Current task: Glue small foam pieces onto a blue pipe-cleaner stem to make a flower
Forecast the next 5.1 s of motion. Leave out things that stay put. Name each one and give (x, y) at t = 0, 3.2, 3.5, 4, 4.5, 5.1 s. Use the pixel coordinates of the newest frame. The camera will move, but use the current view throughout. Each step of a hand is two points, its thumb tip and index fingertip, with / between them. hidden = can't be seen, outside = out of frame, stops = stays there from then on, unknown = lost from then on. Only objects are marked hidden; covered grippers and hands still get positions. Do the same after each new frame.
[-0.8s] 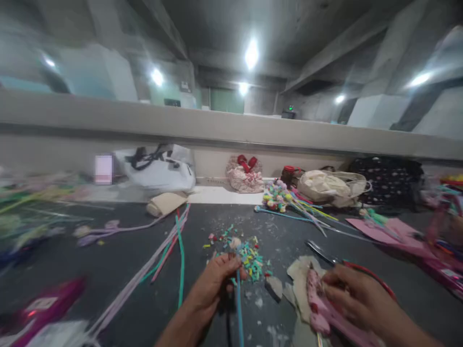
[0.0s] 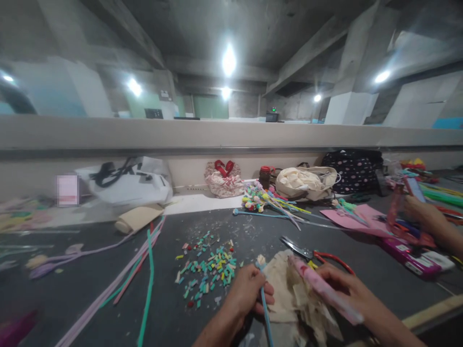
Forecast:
blue pipe-cleaner flower: (263, 297) (244, 281) (251, 283) (248, 295) (243, 308) (244, 308)
pink hot glue gun: (320, 284) (268, 292) (258, 298) stops
left hand: (266, 276)/(265, 282) (250, 262)/(251, 280) (258, 268)/(257, 290) (260, 281)/(257, 295) (259, 293)/(259, 302) (258, 291)/(262, 298)
right hand: (322, 293)/(317, 290) (291, 302)/(284, 290) (266, 276)/(263, 280) (273, 267)/(276, 275) (267, 271)/(270, 281) (267, 272)/(272, 282)

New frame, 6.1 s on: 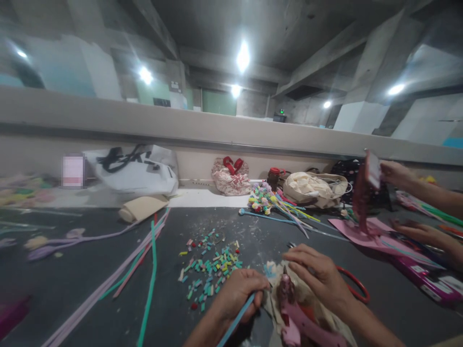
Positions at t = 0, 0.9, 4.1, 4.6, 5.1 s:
blue pipe-cleaner flower: (250, 300) (256, 286) hidden hidden hidden
smartphone with red lanyard: (373, 171) (373, 171) (226, 182) stops
left hand: (269, 282)/(268, 291) (260, 266)/(253, 276) unknown
right hand: (293, 266)/(284, 262) (260, 285)/(260, 304) (228, 186)/(236, 182) (230, 187)/(235, 185) (232, 220)/(232, 225)

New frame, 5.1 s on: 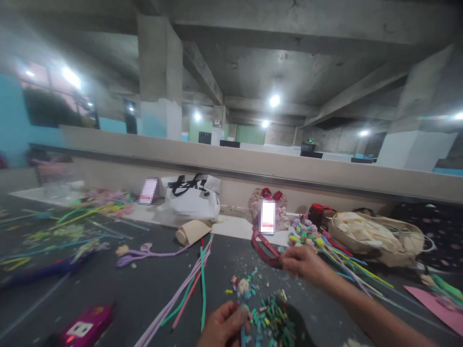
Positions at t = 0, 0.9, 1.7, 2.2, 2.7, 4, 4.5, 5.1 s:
blue pipe-cleaner flower: hidden (272, 318) (273, 324) (268, 326) (252, 328) (258, 329) (256, 325) (254, 329)
right hand: (283, 261)/(283, 268) (303, 328)/(307, 343) (288, 312)/(289, 322) (295, 317)/(299, 329) (307, 331)/(308, 343) (264, 304)/(264, 306) (257, 302)/(257, 303) (257, 301)/(261, 311)

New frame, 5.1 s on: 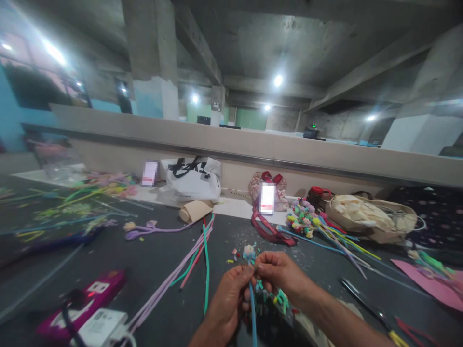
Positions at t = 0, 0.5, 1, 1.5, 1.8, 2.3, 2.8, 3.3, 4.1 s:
blue pipe-cleaner flower: (252, 289) (250, 289) (253, 293) (254, 293) (254, 292) (244, 291) (243, 295) (250, 302) (253, 305)
pink hot glue gun: (358, 341) (358, 341) (358, 341) (358, 341) (358, 341) (358, 341) (358, 341) (358, 341) outside
left hand: (255, 266)/(255, 282) (252, 264)/(252, 277) (256, 266)/(254, 282) (258, 268)/(260, 281) (256, 267)/(256, 281) (247, 268)/(246, 285) (249, 272)/(243, 288) (259, 275)/(252, 284) (261, 276)/(255, 281)
right hand: (255, 267)/(258, 276) (260, 263)/(259, 267) (258, 270)/(260, 274) (262, 265)/(261, 274) (256, 269)/(258, 271) (275, 272)/(278, 276) (321, 231)/(324, 237) (380, 339)/outside outside

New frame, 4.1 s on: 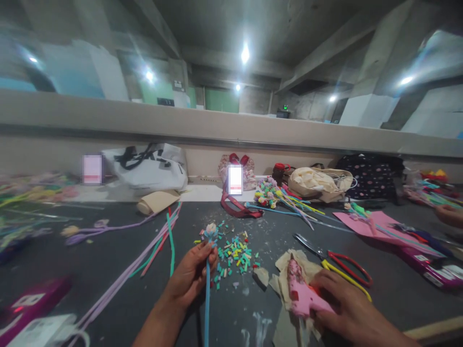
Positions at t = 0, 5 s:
blue pipe-cleaner flower: (208, 273) (259, 264)
pink hot glue gun: (305, 296) (297, 281)
left hand: (216, 247)/(212, 253) (259, 244)/(260, 253)
right hand: (322, 313)/(312, 298) (295, 273)/(291, 275)

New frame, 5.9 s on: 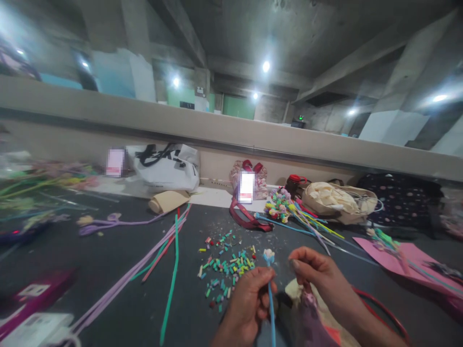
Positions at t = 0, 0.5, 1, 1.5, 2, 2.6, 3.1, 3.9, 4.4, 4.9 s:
blue pipe-cleaner flower: (271, 294) (274, 295) (274, 295) (272, 299) (275, 305) (277, 312) (277, 315) (276, 314) (274, 298) (274, 290)
left hand: (274, 271)/(273, 281) (276, 273)/(276, 281) (274, 270)/(276, 286) (275, 275)/(277, 290) (284, 284)/(282, 299) (289, 298)/(290, 308) (291, 299)/(293, 310) (290, 298)/(291, 307) (281, 281)/(283, 290) (275, 272)/(278, 281)
right hand: (292, 262)/(290, 265) (280, 277)/(280, 274) (276, 274)/(279, 277) (282, 273)/(284, 281) (294, 266)/(299, 276) (295, 279)/(298, 287) (294, 282)/(297, 288) (295, 279)/(293, 285) (297, 282)/(284, 265) (283, 282)/(274, 264)

